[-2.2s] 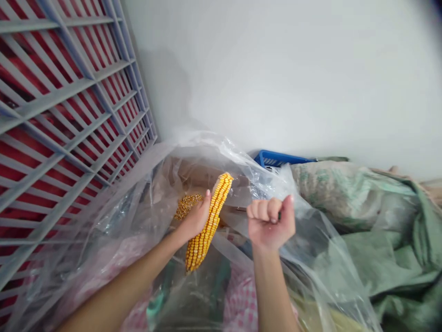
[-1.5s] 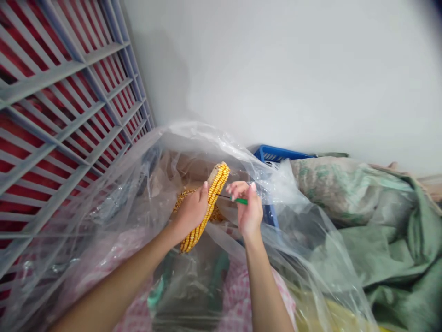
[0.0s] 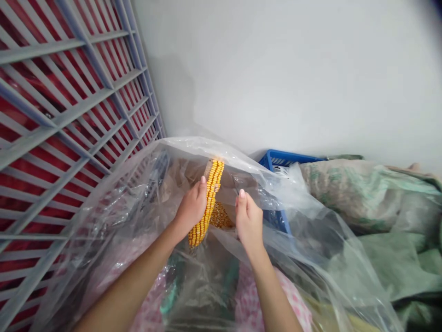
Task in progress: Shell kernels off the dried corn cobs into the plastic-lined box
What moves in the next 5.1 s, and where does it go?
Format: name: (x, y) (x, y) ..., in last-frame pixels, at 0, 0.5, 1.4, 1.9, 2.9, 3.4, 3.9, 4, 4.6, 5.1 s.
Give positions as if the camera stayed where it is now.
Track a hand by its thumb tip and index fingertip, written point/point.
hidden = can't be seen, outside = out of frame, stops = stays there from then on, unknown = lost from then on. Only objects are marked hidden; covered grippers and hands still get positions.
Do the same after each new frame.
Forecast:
dried yellow corn cob: (209, 203) (219, 207) (218, 205) (224, 207) (222, 210) (207, 222) (212, 206) (215, 208) (228, 212) (206, 220)
green-handled screwdriver: (238, 194) (235, 194) (230, 194) (238, 206) (233, 194) (232, 189) (240, 185) stops
left hand: (204, 178)/(212, 186) (216, 189)/(216, 199) (214, 184)/(222, 196) (221, 192)/(221, 202) (220, 193)/(221, 202) (214, 184)/(224, 207) (212, 180)/(220, 191) (215, 183)/(221, 190) (227, 198)/(224, 207) (217, 187)/(226, 215)
right hand: (242, 194)/(238, 209) (230, 197)/(226, 212) (231, 194)/(228, 211) (236, 194)/(236, 209) (233, 194)/(225, 210) (235, 191)/(240, 204) (245, 187)/(243, 203) (241, 189)/(239, 204) (240, 195)/(235, 208) (240, 189)/(241, 202)

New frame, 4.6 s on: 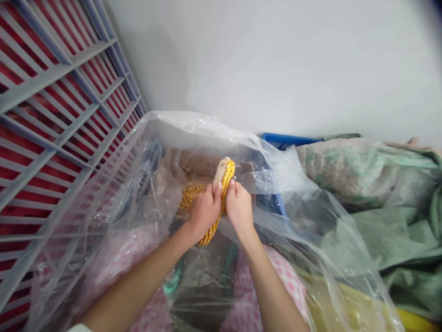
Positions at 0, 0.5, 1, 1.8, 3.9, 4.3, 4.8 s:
dried yellow corn cob: (221, 199) (198, 209) (205, 195) (214, 191) (207, 189) (211, 192) (211, 199)
green-handled screwdriver: (231, 172) (230, 173) (227, 177) (221, 184) (226, 185) (222, 182) (229, 179)
left hand: (219, 186)/(217, 195) (208, 175)/(218, 203) (202, 168)/(211, 177) (210, 178)/(213, 185) (200, 170)/(207, 174) (205, 175)/(209, 183) (210, 179)/(213, 187)
right hand: (232, 181)/(228, 195) (233, 176)/(234, 189) (224, 183)/(219, 191) (222, 186)/(221, 197) (231, 183)/(225, 188) (224, 188)/(220, 191) (221, 194)/(221, 191)

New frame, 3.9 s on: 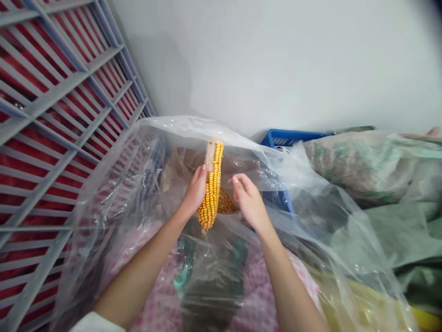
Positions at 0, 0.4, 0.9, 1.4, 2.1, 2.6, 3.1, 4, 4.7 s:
dried yellow corn cob: (212, 185) (216, 188) (216, 195) (218, 194) (223, 192) (219, 202) (219, 194) hidden (218, 202)
green-handled screwdriver: (231, 181) (227, 178) (234, 175) (241, 172) (235, 173) (236, 174) (237, 175) (231, 177) (228, 178)
left hand: (205, 167)/(212, 171) (210, 172)/(214, 179) (215, 175)/(218, 183) (217, 175)/(222, 183) (219, 180)/(219, 188) (220, 182)/(224, 190) (216, 176)/(220, 183) unknown
right hand: (236, 178)/(230, 184) (229, 183)/(225, 187) (227, 190)/(226, 187) (242, 177)/(241, 188) (237, 179)/(235, 191) (233, 181)/(234, 186) (241, 175)/(240, 191) (234, 182)/(233, 189) (230, 183)/(231, 196)

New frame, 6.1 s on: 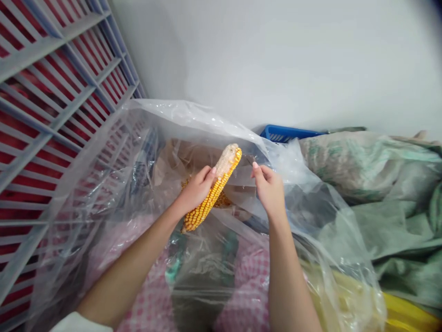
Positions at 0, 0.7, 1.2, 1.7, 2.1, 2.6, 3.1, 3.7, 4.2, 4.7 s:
dried yellow corn cob: (215, 188) (219, 189) (222, 189) (223, 185) (226, 184) (221, 186) (216, 181) (219, 181) (213, 178) (210, 177)
green-handled screwdriver: (254, 161) (257, 162) (259, 163) (259, 164) (259, 165) (267, 163) (249, 172) (231, 185) (229, 177) (226, 177)
clear plastic liner sheet: (214, 219) (214, 219) (214, 219) (214, 219) (214, 219) (214, 219) (214, 219) (214, 219) (193, 215) (202, 213)
right hand: (255, 164)/(253, 180) (257, 166)/(259, 182) (261, 166)/(264, 184) (264, 167)/(267, 185) (260, 169)/(265, 187) (271, 163)/(265, 179) (253, 170)/(248, 177) (239, 176)/(236, 177) (320, 192)/(325, 194) (354, 178)/(365, 166)

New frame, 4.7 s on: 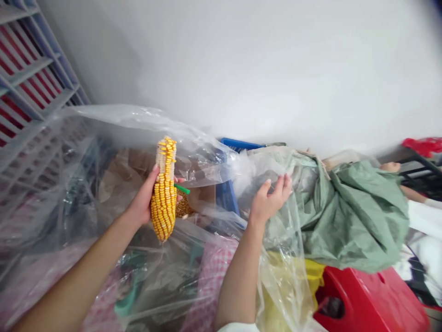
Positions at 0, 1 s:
dried yellow corn cob: (164, 189) (171, 200)
green-handled screwdriver: (181, 188) (187, 201)
clear plastic liner sheet: (155, 226) (169, 228)
left hand: (158, 167)/(177, 179) (172, 176)/(185, 187)
right hand: (269, 182)/(276, 174) (182, 191)/(177, 188)

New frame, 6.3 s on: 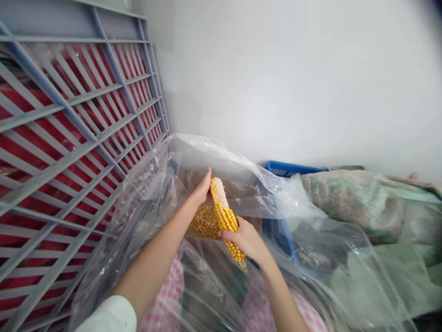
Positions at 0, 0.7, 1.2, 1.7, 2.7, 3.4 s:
left hand: (207, 169)/(221, 177) (212, 167)/(220, 179) (211, 170)/(224, 176) (211, 167)/(220, 179) (215, 167)/(223, 164) (213, 169)/(222, 167)
right hand: (221, 234)/(224, 224) (224, 225)/(220, 220) (228, 223)/(221, 222) (220, 232)/(226, 224) (219, 228)/(226, 220) (217, 228)/(225, 221)

